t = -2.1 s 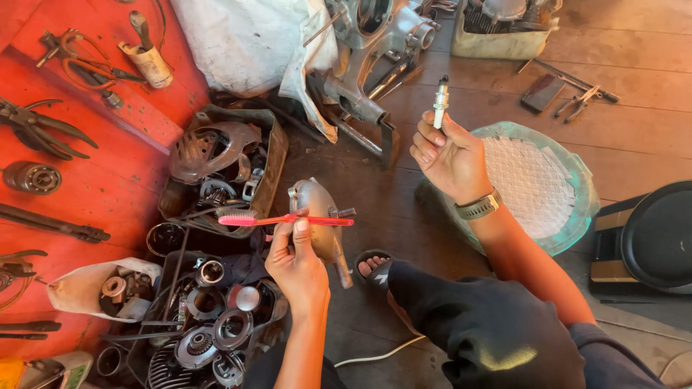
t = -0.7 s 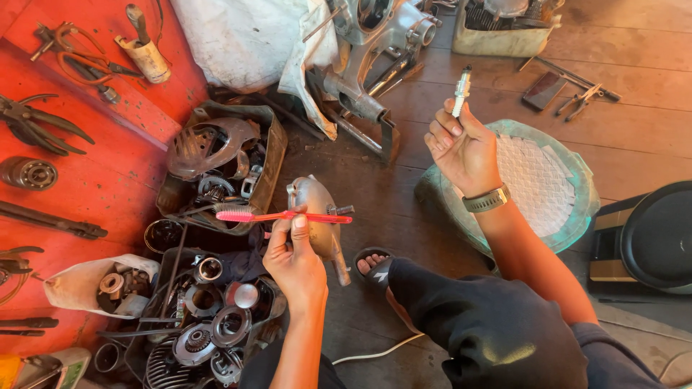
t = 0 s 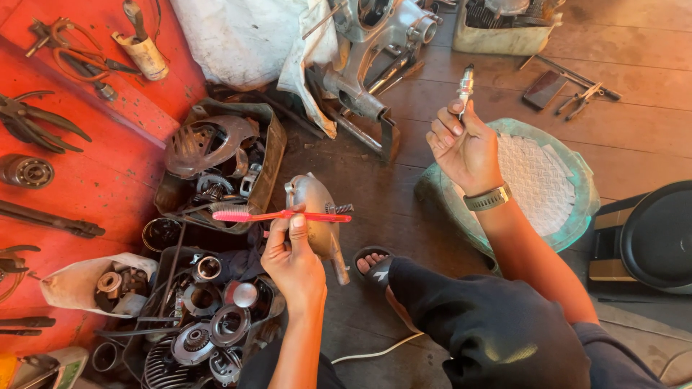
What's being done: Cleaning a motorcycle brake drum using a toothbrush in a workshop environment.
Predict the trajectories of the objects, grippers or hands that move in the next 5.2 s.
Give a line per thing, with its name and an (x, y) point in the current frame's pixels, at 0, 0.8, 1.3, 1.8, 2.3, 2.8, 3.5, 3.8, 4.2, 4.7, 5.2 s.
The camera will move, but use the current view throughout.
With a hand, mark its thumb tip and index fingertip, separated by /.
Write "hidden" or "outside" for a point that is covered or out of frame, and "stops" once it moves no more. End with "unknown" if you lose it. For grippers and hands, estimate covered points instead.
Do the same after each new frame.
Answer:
red toothbrush: (281, 215) (279, 214) (286, 227) (295, 242) (306, 259) (213, 365) (223, 304) (222, 318) (226, 310) (245, 292) (240, 286)
spark plug: (466, 89) (465, 92) (621, 90) outside (421, 159) (343, 207) (356, 189) (383, 173) (497, 153) (493, 161) (505, 173)
round metal brake drum with shaft: (314, 217) (310, 216) (317, 232) (324, 252) (333, 276) (272, 349) (275, 297) (275, 311) (273, 302) (284, 293) (289, 306)
right hand: (472, 99)/(462, 107) (478, 100)/(461, 113) outside outside (434, 167)/(419, 179) (355, 209)/(353, 223) (367, 187)/(362, 196) (389, 181)/(390, 179) (497, 158)/(502, 165) (488, 169)/(499, 164) (264, 307)/(244, 284)

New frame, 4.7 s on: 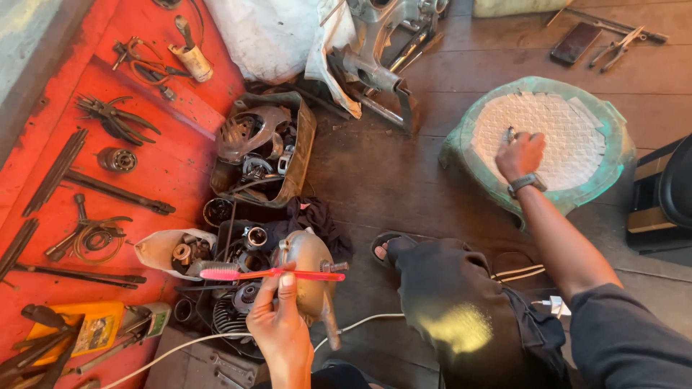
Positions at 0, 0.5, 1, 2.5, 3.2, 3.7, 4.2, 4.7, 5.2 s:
red toothbrush: (272, 272) (264, 264) (308, 177) (310, 202) (284, 211) (331, 186) (546, 145) (533, 154) (567, 132)
spark plug: (511, 135) (518, 146) (518, 146) (518, 146) (518, 146) (518, 146) (518, 146) (519, 149) (546, 103)
round metal brake drum with shaft: (306, 272) (309, 282) (298, 245) (280, 264) (266, 272) (287, 267) (264, 275) (274, 272) (277, 277)
left hand: (289, 280)/(294, 271) (292, 272)/(296, 261) (257, 264)/(240, 242) (220, 290)/(252, 248) (223, 308)/(240, 251) (243, 302)/(255, 253) (202, 306)/(225, 264) (220, 291)/(242, 254) (222, 293)/(250, 258)
right hand: (507, 144)/(517, 138) (283, 278)/(265, 260) (307, 200)/(299, 197) (312, 207)/(303, 210) (309, 207)/(279, 221) (340, 192)/(330, 189) (531, 150)/(535, 157) (526, 159)/(527, 164) (538, 133)/(536, 119)

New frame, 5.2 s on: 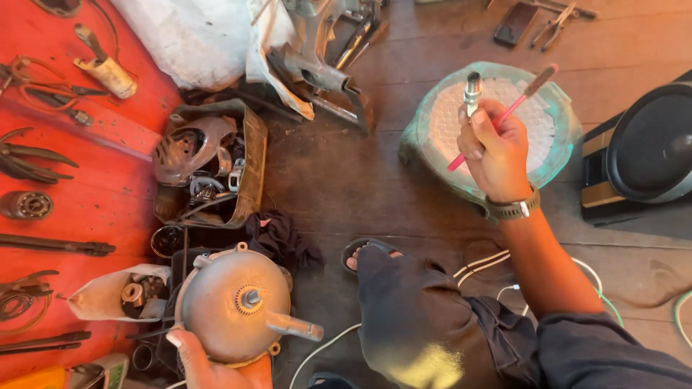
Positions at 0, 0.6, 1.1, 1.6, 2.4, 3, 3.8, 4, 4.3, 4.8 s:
red toothbrush: (506, 115) (496, 121) (489, 139) (488, 134) (450, 168) (453, 173) (468, 135) (483, 130) (486, 131) (464, 120)
spark plug: (472, 95) (466, 104) (471, 130) (470, 134) (408, 158) (413, 160) (433, 120) (461, 125) (469, 133) (467, 139)
round metal brake drum with shaft: (235, 305) (240, 304) (240, 304) (250, 298) (344, 214) (308, 229) (291, 248) (288, 253) (281, 267) (288, 280)
left hand: (171, 337)/(204, 289) (175, 335)/(209, 283) (178, 329)/(211, 286) (188, 320)/(221, 283) (366, 222)/(397, 166) (360, 208)/(403, 143) (331, 226)/(331, 172) (298, 251)/(280, 206) (277, 256)/(258, 234) (244, 273)/(258, 264)
right hand: (479, 118)/(476, 105) (470, 124)/(457, 119) (475, 130)/(473, 142) (471, 135)/(477, 149) (430, 174)/(421, 172) (431, 178)/(420, 171) (445, 130)/(443, 141) (466, 130)/(468, 134) (474, 137)/(478, 139) (458, 127)/(460, 120)

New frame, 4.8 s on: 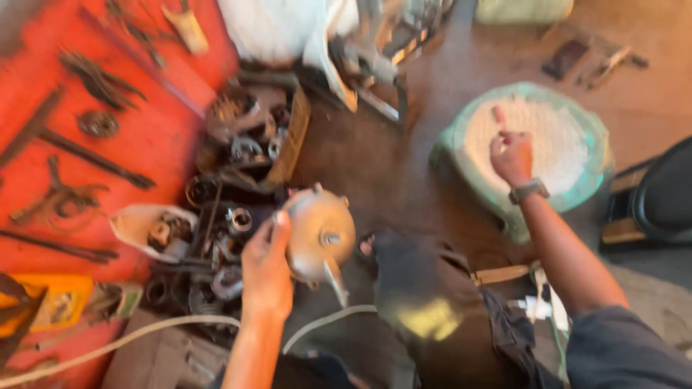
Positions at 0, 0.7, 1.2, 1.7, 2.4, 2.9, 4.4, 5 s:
red toothbrush: (506, 134) (322, 169) (321, 185) (314, 172) (294, 201) (299, 196) (557, 13) (243, 219)
round metal brake drum with shaft: (318, 233) (294, 224) (298, 225) (278, 243) (267, 245) (264, 244) (219, 276) (214, 264)
left hand: (282, 215)/(294, 214) (258, 239)/(273, 235) (254, 238)/(279, 230) (222, 262)/(275, 258) (236, 276)/(269, 268) (230, 270)/(262, 264) (176, 301)/(195, 240) (143, 318)/(175, 236)
right hand: (498, 140)/(501, 134) (328, 178)/(324, 172) (322, 178)/(317, 181) (314, 164)/(315, 181) (296, 191)/(295, 206) (302, 187)/(300, 196) (553, 77)/(516, 33) (253, 220)/(242, 227)

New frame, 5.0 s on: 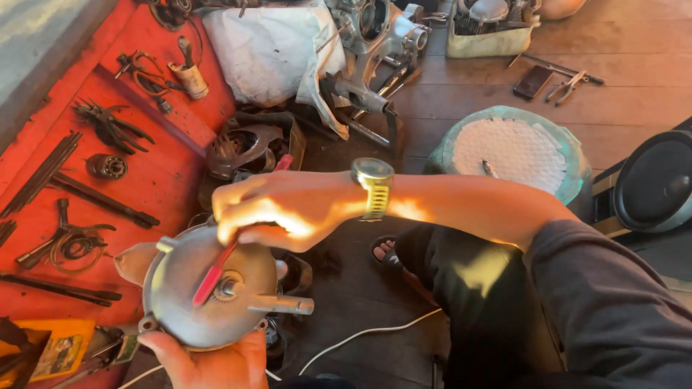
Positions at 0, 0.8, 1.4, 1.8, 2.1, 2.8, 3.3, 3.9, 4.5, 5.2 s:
red toothbrush: (238, 237) (283, 233) (277, 207) (266, 212) (272, 195) (277, 219) (274, 217) (271, 209) (272, 206) (274, 189)
round metal brake drum with shaft: (211, 286) (248, 255) (248, 255) (256, 255) (261, 256) (257, 256) (249, 256) (245, 253) (249, 251) (244, 247)
left hand: (145, 341)/(172, 263) (209, 264)/(246, 234) (201, 281)/(239, 243) (192, 294)/(231, 247) (198, 297)/(240, 252) (195, 301)/(230, 249) (199, 304)/(229, 251) (184, 302)/(213, 252) (190, 292)/(219, 243) (195, 298)/(212, 259)
right hand: (247, 237)/(237, 243) (267, 254)/(250, 236) (282, 223)/(274, 211) (275, 219)/(259, 220) (278, 199)/(267, 202) (281, 221)/(267, 226) (280, 212)/(263, 223) (292, 211)/(270, 214) (285, 199)/(270, 206) (283, 187)/(270, 186)

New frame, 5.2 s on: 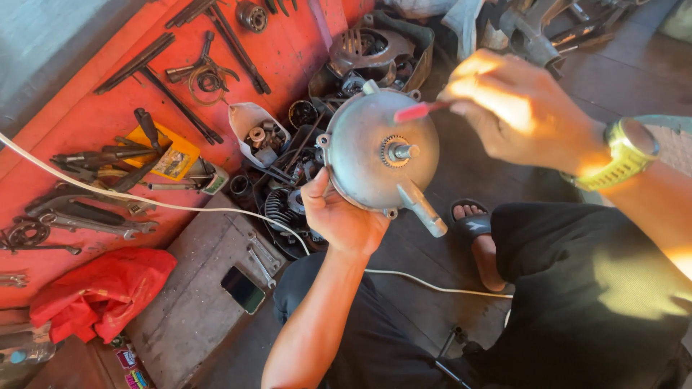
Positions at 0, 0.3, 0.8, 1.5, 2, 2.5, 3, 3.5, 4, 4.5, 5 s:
red toothbrush: (452, 103) (450, 107) (451, 108) (436, 140) (445, 125) (451, 113) (425, 123) (395, 137) (406, 117) (398, 130) (395, 133)
round metal brake drum with shaft: (382, 149) (382, 144) (375, 144) (374, 137) (369, 137) (370, 138) (364, 155) (343, 166) (346, 163) (350, 165) (354, 161)
left hand: (322, 173)/(350, 146) (315, 156)/(348, 125) (319, 165)/(347, 136) (304, 161)/(340, 127) (302, 163)/(335, 129) (299, 165)/(332, 134) (301, 177)/(340, 151) (285, 191)/(332, 158) (300, 191)/(329, 160) (306, 194)/(336, 163) (311, 190)/(338, 148)
right hand: (460, 104)/(452, 96) (460, 109)/(449, 104) (459, 97)/(450, 103) (454, 125)/(437, 129) (453, 114)/(450, 118) (473, 101)/(455, 103) (437, 112)/(427, 118) (404, 132)/(394, 130) (409, 112)/(402, 112) (405, 130)/(396, 131) (408, 131)/(391, 126)

